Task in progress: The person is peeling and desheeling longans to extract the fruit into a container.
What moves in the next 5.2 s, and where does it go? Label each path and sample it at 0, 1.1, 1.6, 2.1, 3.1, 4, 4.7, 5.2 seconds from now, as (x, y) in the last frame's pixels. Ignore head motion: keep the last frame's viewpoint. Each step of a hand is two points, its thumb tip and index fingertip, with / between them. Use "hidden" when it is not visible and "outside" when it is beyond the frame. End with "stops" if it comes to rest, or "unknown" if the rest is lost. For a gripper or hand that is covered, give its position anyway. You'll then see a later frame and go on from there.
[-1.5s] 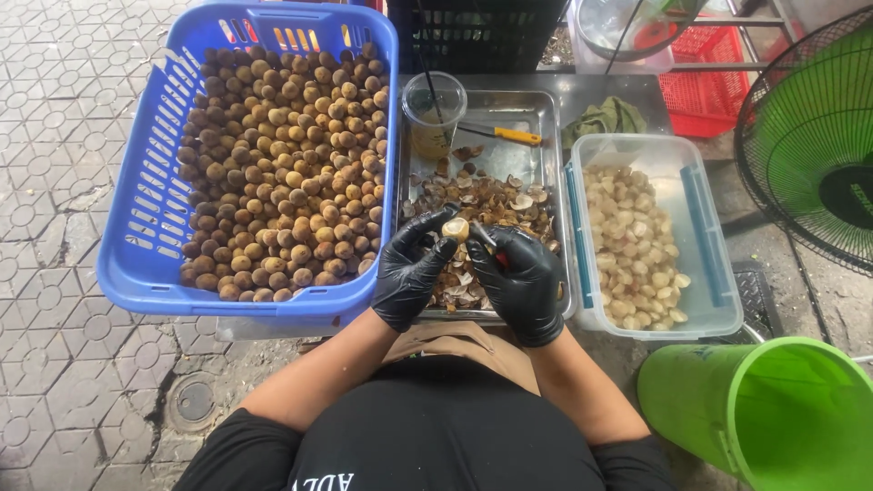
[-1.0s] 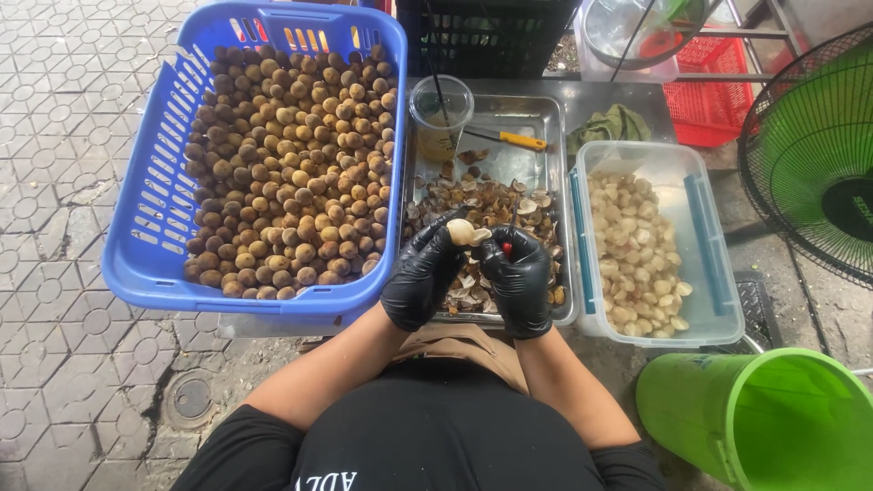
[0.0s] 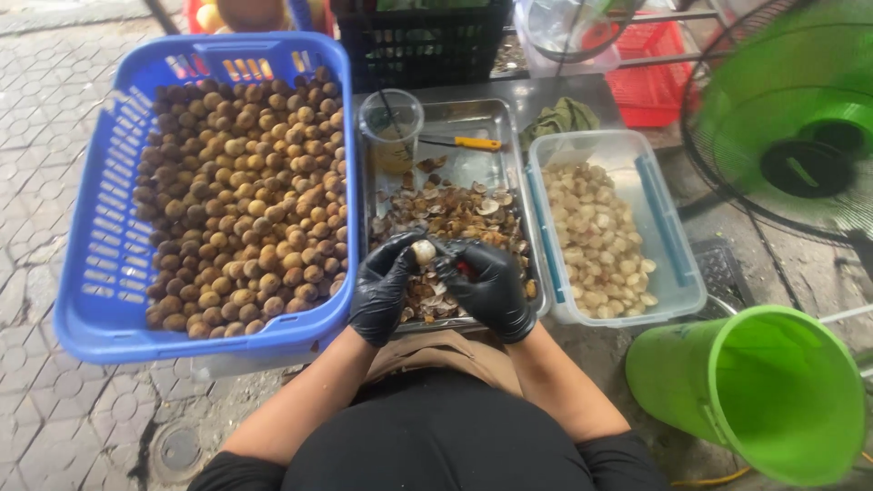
small red-handled knife: (460, 265) (478, 251) (484, 247) (478, 259) (520, 234) hidden (649, 235) (596, 237)
longan fruit: (423, 251) (437, 246) (428, 249) (431, 255) (440, 243) (526, 238) hidden hidden
left hand: (416, 253)/(419, 236) (419, 246)/(434, 227) (429, 253)/(435, 229) (436, 270)/(418, 210) (426, 238)/(441, 228) (517, 237)/(526, 235) (498, 155)/(499, 143) (332, 274)/(350, 252)
right hand: (438, 264)/(438, 247) (452, 246)/(454, 240) (463, 244)/(458, 243) (455, 262)/(450, 240) (493, 228)/(496, 223) (528, 252)/(529, 229) (653, 219)/(637, 204) (596, 217)/(577, 211)

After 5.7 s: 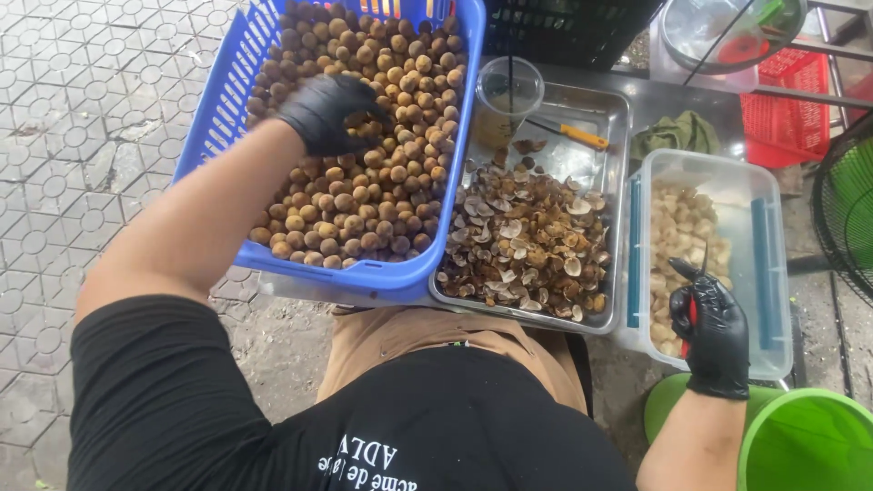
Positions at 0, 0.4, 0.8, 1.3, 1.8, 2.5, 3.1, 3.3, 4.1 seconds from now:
small red-handled knife: (693, 303) (643, 285) (650, 303) (617, 296) (615, 293) (578, 275) (523, 267) (525, 270) (561, 274)
longan fruit: hidden hidden hidden hidden hidden (463, 104) (504, 227) (510, 235) (513, 235)
left hand: (375, 146)/(385, 123) (406, 203)/(422, 190) (386, 168)/(394, 158) (452, 134)/(459, 106) (423, 132)/(402, 144) (454, 124)/(478, 86) (498, 246)/(508, 200) (504, 254)/(509, 217) (508, 251)/(517, 215)
right hand: (699, 282)/(678, 266) (643, 267)/(627, 247) (650, 282)/(634, 264) (612, 268)/(595, 252) (611, 267)/(596, 252) (582, 267)/(570, 239) (522, 284)/(536, 236) (527, 286)/(537, 246) (552, 271)/(556, 233)

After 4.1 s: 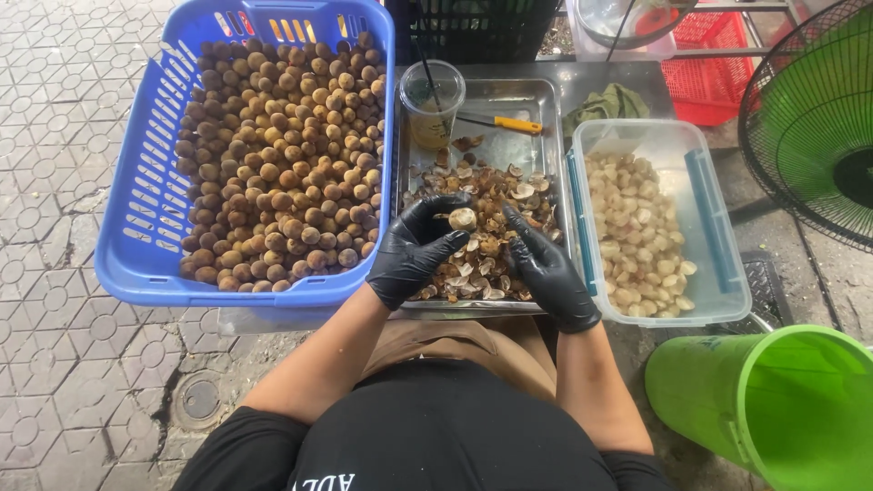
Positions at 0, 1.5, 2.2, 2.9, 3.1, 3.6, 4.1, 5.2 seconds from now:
small red-handled knife: (520, 248) (483, 251) (498, 242) (525, 245) (530, 239) (507, 238) (506, 240) (541, 236)
longan fruit: (462, 220) (456, 216) (463, 222) (432, 210) (457, 216) (470, 232) stops
left hand: (461, 236)/(462, 201) (459, 238)/(452, 209) (467, 245)/(461, 210) (424, 207)/(446, 198) (442, 213)/(455, 196) (458, 230)/(470, 212) (460, 232)/(470, 216) (473, 245)/(483, 226)
right hand: (510, 247)/(506, 211) (482, 273)/(472, 230) (475, 244)/(483, 220) (517, 242)/(509, 237) (507, 237)/(506, 220) (487, 237)/(491, 229) (488, 237)/(489, 231) (523, 233)/(523, 233)

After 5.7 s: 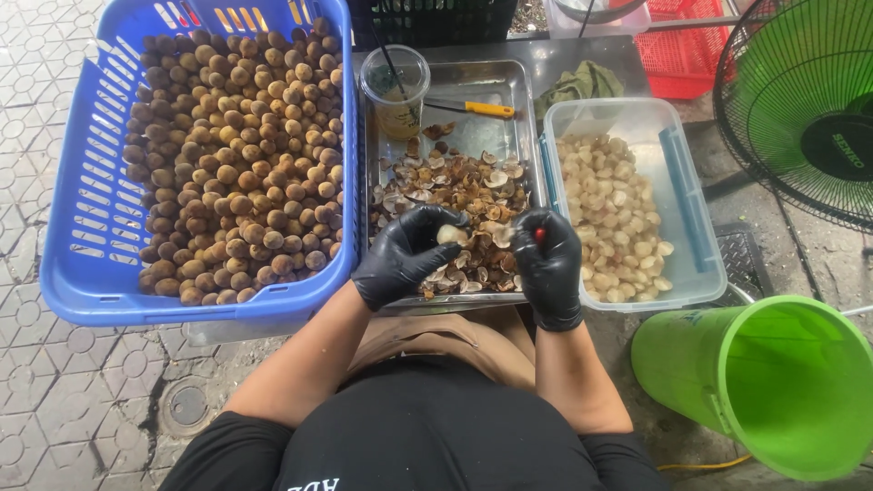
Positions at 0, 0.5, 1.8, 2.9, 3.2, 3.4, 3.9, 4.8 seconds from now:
small red-handled knife: (539, 233) (502, 239) (550, 223) (663, 246) (636, 230) (624, 239) (605, 241) (430, 233)
longan fruit: (450, 236) (456, 222) (534, 197) hidden hidden hidden hidden hidden
left hand: (453, 249)/(455, 221) (460, 241)/(457, 204) (526, 208)/(530, 181) (332, 194)/(343, 169) (330, 276)/(363, 255) (303, 230)/(331, 206) (337, 149)/(349, 134) (410, 236)/(408, 195)
right hand: (519, 232)/(519, 233) (471, 238)/(474, 215) (545, 233)/(546, 191) (687, 212)/(661, 201) (656, 198)/(639, 173) (639, 209)/(631, 180) (613, 215)/(609, 184) (438, 252)/(428, 197)

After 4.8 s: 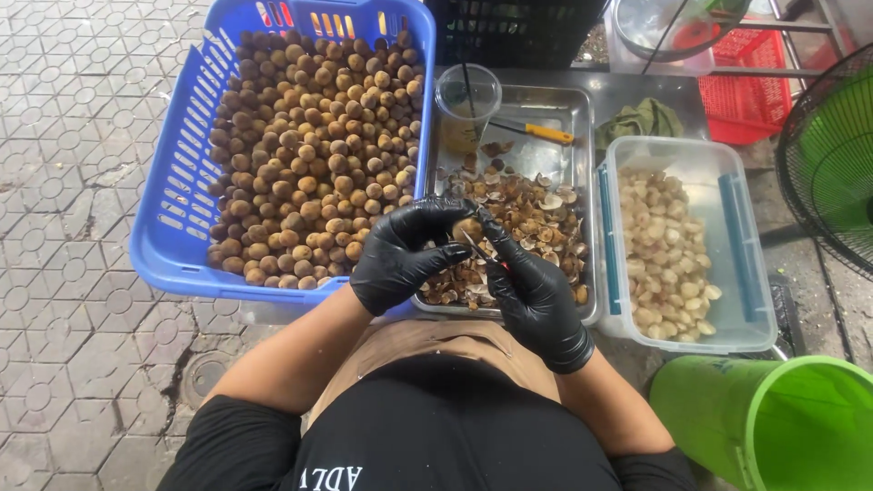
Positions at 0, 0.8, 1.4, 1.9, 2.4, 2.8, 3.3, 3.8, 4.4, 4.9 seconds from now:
small red-handled knife: (486, 254) (510, 257) (508, 259) (524, 250) (529, 253) (510, 264) (490, 267) (522, 256) (530, 262) (548, 257)
longan fruit: (467, 232) (482, 242) (484, 232) (481, 236) (478, 233) (482, 234) (471, 221) (490, 244) (487, 246) (485, 234)
left hand: (464, 254)/(467, 215) (477, 264)/(482, 227) (480, 252)/(485, 213) (474, 254)/(482, 219) (477, 250)/(476, 218) (467, 255)/(483, 207) (468, 242)/(472, 207) (479, 255)/(493, 236) (486, 260)/(496, 229) (474, 245)/(482, 218)
right hand: (490, 273)/(490, 220) (509, 267)/(508, 232) (510, 275)/(508, 234) (520, 258)/(521, 223) (530, 263)/(528, 224) (513, 284)/(499, 247) (494, 279)/(480, 248) (505, 252)/(506, 240) (509, 261)/(508, 256) (519, 248)/(521, 235)

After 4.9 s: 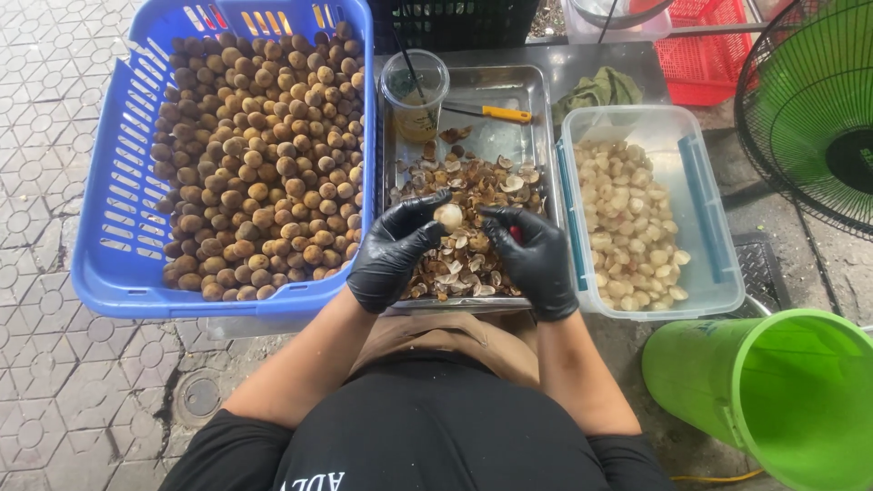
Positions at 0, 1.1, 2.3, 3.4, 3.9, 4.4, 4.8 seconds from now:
longan fruit: (447, 215) (444, 224) (455, 224) (482, 206) (546, 218) (600, 217) (658, 176)
left hand: (437, 228)/(443, 199) (446, 237)/(459, 214) (452, 232)/(464, 208) (481, 221)/(485, 193) (536, 233)/(545, 210) (594, 222)/(600, 208) (662, 186)/(656, 176)
right hand: (484, 226)/(485, 213) (482, 233)/(481, 231) (477, 234)/(475, 227) (537, 227)/(532, 219) (558, 248)/(559, 211) (596, 242)/(611, 205) (655, 196)/(670, 173)

